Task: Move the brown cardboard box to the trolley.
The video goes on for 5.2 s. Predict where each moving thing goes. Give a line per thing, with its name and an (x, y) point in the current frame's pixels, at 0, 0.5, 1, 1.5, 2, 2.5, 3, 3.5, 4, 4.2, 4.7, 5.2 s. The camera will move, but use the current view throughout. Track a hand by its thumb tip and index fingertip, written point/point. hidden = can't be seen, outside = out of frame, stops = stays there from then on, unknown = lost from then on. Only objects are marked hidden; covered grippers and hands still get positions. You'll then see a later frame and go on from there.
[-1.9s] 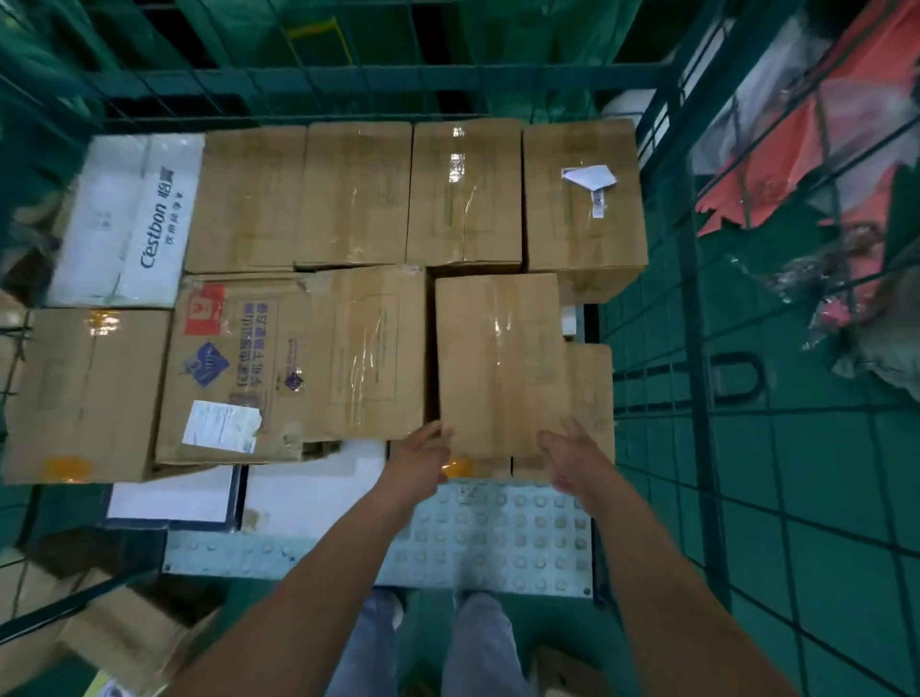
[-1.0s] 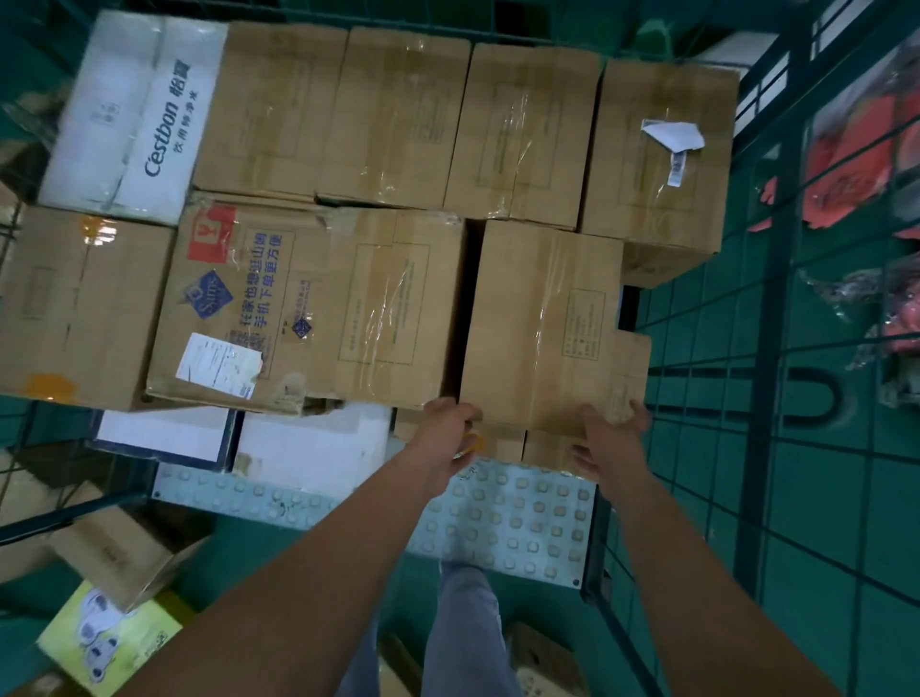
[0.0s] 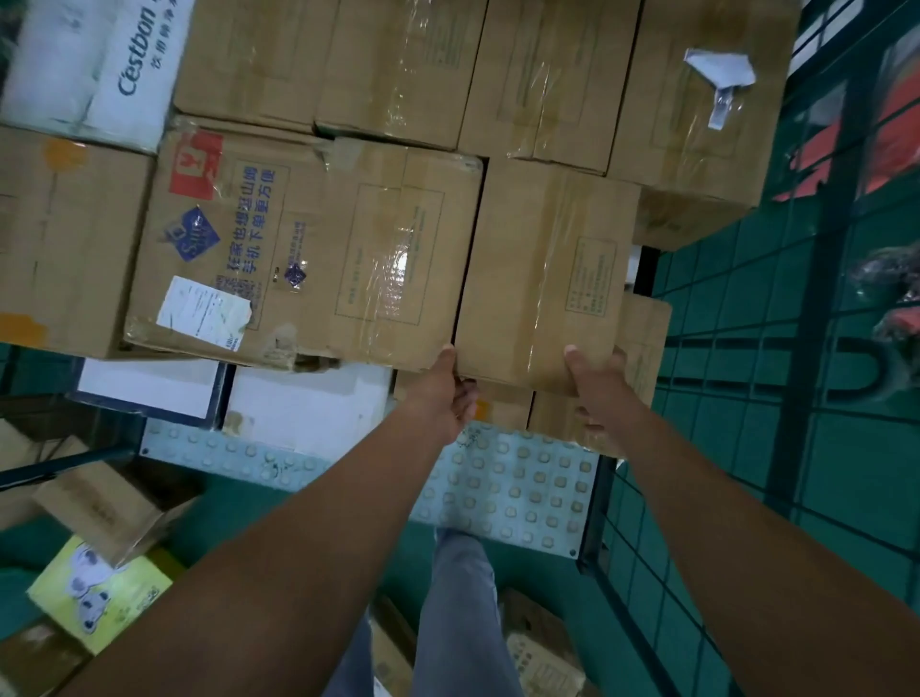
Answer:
brown taped cardboard box with stamp: (545, 276) (530, 301) stops
narrow brown box with printed tape and barcode: (109, 506) (109, 506) (109, 506) (109, 506) (109, 506) (109, 506) (109, 506) (109, 506) (109, 506) (109, 506) (109, 506) (97, 486)
left hand: (454, 346)/(473, 376) (427, 415)/(439, 427) (206, 588)/(244, 574) outside outside outside outside outside outside outside outside (106, 550)/(121, 553)
right hand: (566, 344)/(601, 345) (479, 417)/(485, 430) (250, 565)/(263, 559) outside outside outside outside outside outside outside (3, 586)/(15, 586) (118, 516)/(140, 500)

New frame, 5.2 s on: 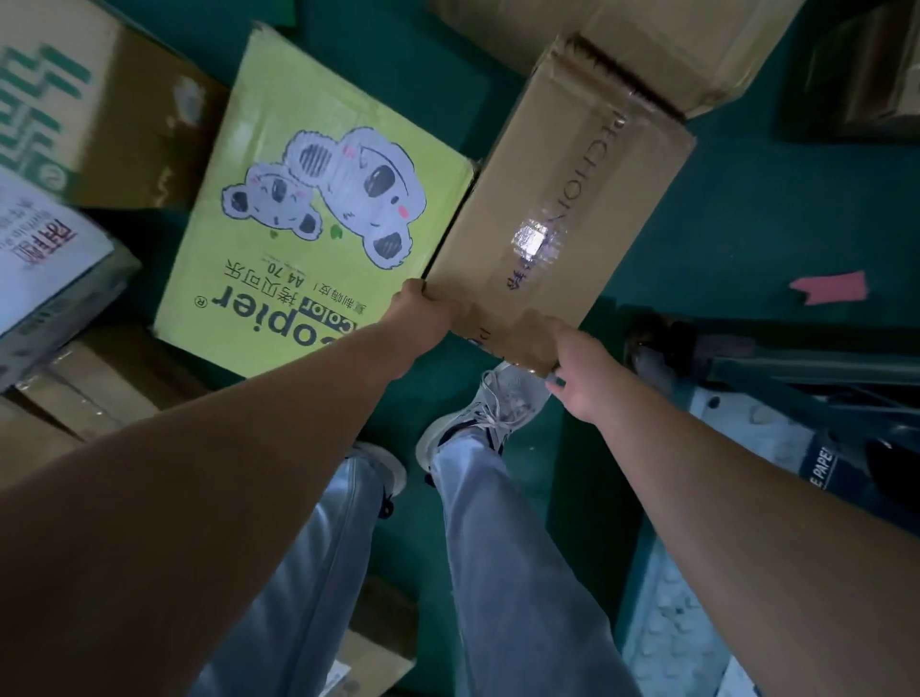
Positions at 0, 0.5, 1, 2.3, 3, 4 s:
narrow brown box with printed tape and barcode: (558, 208) (590, 284) hidden hidden hidden outside
left hand: (459, 305)/(429, 293) (475, 143)/(434, 192) unknown
right hand: (540, 327)/(552, 331) outside/(745, 230) unknown

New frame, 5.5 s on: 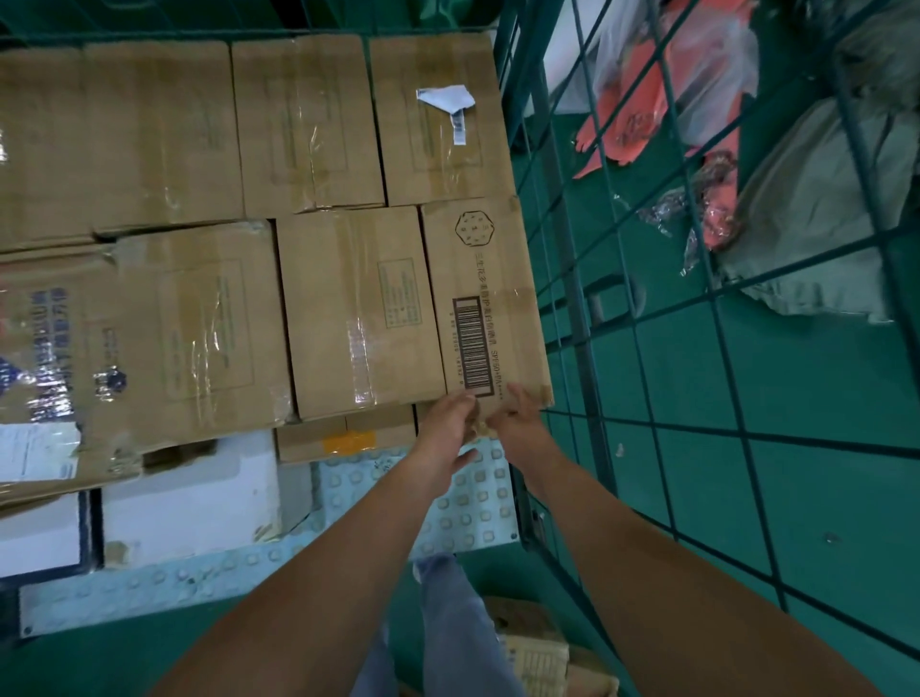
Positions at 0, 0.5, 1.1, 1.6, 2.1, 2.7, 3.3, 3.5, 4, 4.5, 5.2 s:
narrow brown box with printed tape and barcode: (486, 305) (487, 310) (495, 321) stops
left hand: (471, 400)/(479, 395) (467, 417)/(461, 411) outside/(211, 674) outside outside outside outside outside outside outside outside
right hand: (496, 423)/(508, 390) (474, 439)/(492, 411) (281, 680)/(266, 689) outside outside outside outside outside outside outside outside

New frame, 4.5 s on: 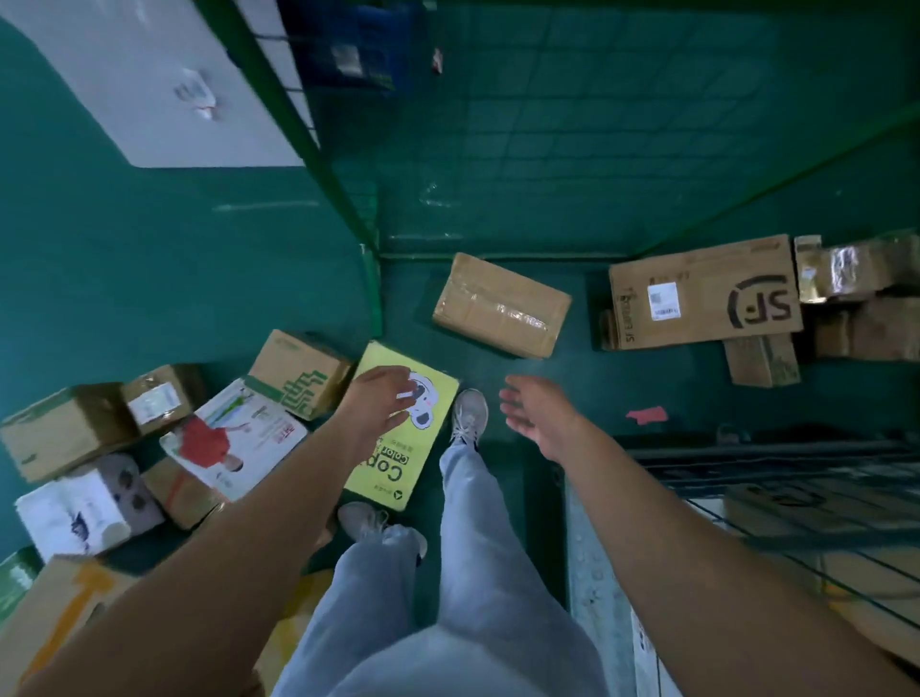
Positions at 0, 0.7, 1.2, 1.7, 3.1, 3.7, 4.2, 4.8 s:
plain creased brown cardboard box: (500, 305) (499, 307) (497, 308) (477, 334) outside outside outside outside
left hand: (408, 377)/(415, 373) (468, 304)/(449, 301) (456, 281)/(443, 288) (418, 311)/(403, 307) outside outside outside outside
right hand: (511, 387)/(505, 391) (552, 341)/(553, 341) (558, 316)/(557, 323) (550, 349)/(550, 350) outside outside outside outside

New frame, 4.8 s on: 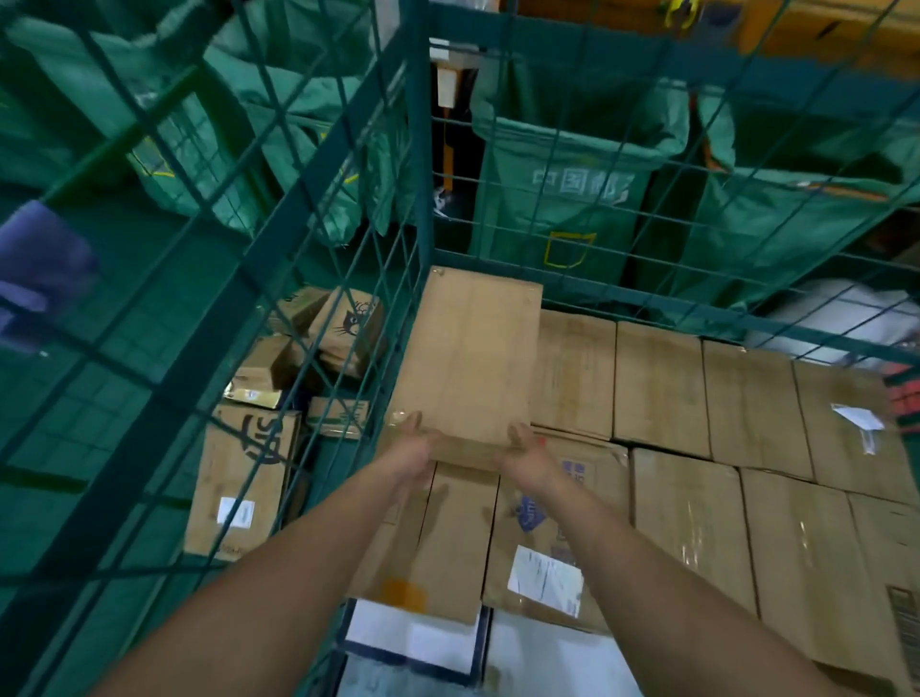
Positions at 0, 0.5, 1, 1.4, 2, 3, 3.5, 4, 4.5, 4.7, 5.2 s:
plain creased brown cardboard box: (469, 362) (470, 329) (472, 327) (478, 329) (478, 329) hidden hidden hidden hidden hidden hidden
left hand: (444, 433)/(421, 409) (442, 391)/(422, 360) (438, 442)/(420, 414) (424, 540)/(429, 533) outside outside unknown
right hand: (488, 460)/(510, 422) (489, 417)/(513, 382) (483, 445)/(487, 402) (436, 551)/(436, 540) outside outside unknown

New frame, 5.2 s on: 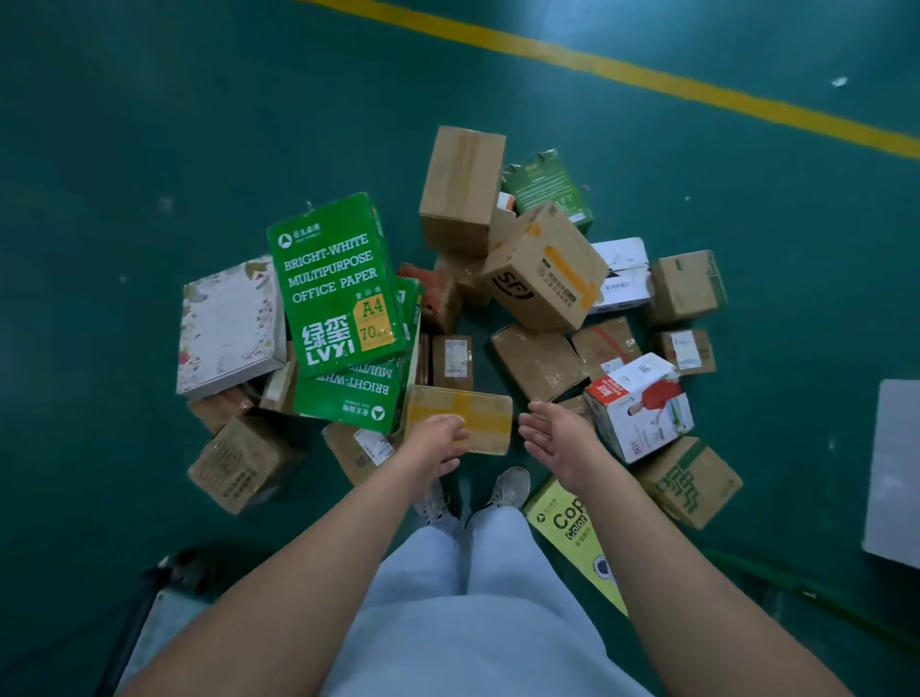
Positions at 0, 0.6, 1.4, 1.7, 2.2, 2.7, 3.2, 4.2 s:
brown cardboard box with green stamped characters: (461, 188) (461, 188) (461, 188) (465, 182) (460, 193) (450, 270) (388, 461) outside
left hand: (458, 421)/(464, 424) (480, 346)/(484, 351) (467, 203)/(449, 208) (443, 193)/(413, 194) (442, 192)/(423, 202) (412, 234)/(390, 253) (250, 504)/(284, 502) outside
right hand: (535, 406)/(524, 411) (554, 370)/(544, 376) (514, 213)/(509, 220) (489, 208)/(498, 212) (488, 190)/(503, 204) (450, 195)/(478, 195) (304, 426)/(366, 380) outside

